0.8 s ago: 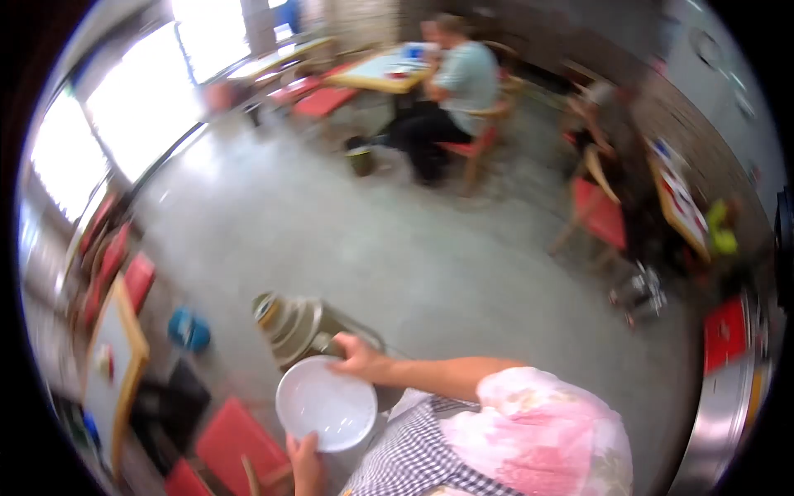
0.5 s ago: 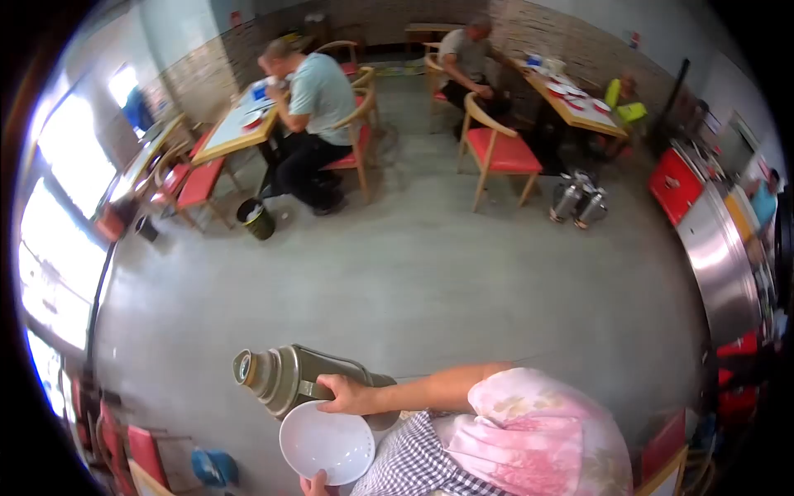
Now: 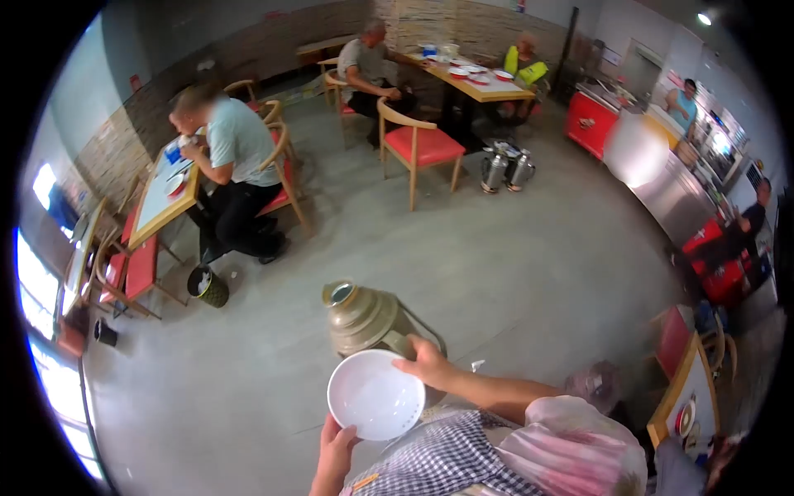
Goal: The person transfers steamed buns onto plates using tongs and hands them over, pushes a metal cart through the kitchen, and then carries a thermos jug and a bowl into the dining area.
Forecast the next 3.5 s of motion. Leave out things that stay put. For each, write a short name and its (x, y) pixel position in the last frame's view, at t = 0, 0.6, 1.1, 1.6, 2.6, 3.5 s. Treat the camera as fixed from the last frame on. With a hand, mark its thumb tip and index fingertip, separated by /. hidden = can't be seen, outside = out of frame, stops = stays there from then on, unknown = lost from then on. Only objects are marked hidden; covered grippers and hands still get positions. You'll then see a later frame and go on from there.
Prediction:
olive green thermos jug: (375, 330) (459, 297) (495, 309) (527, 328) (493, 311) (538, 386)
white bowl: (376, 394) (413, 343) (436, 320) (462, 322) (441, 235) (543, 290)
left hand: (352, 429)/(348, 405) (384, 349)/(392, 334) (412, 309)/(424, 309) (444, 294)/(463, 303) (416, 227)/(431, 232) (524, 277)/(530, 286)
right hand: (394, 362)/(399, 351) (452, 332)/(458, 327) (467, 333)/(487, 337) (485, 349)/(498, 355) (488, 329)/(488, 337) (519, 391)/(531, 408)

